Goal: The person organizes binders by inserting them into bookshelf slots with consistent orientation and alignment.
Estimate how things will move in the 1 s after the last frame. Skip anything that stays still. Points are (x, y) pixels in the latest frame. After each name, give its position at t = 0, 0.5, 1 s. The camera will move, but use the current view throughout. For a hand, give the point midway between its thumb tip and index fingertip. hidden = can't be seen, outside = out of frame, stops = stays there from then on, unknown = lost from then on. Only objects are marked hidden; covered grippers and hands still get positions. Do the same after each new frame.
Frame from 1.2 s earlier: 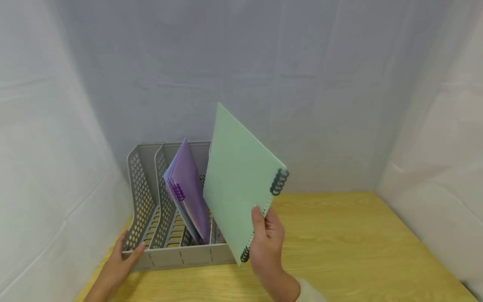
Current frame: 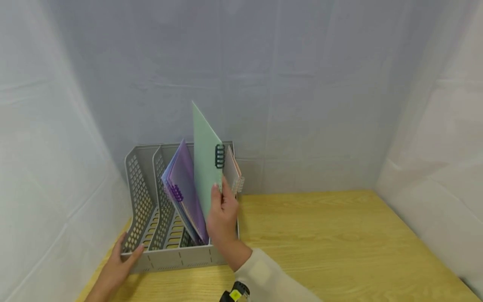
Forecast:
green ring-bound notebook: (207, 168) (196, 160) (184, 156)
right hand: (211, 177) (200, 170) (189, 171)

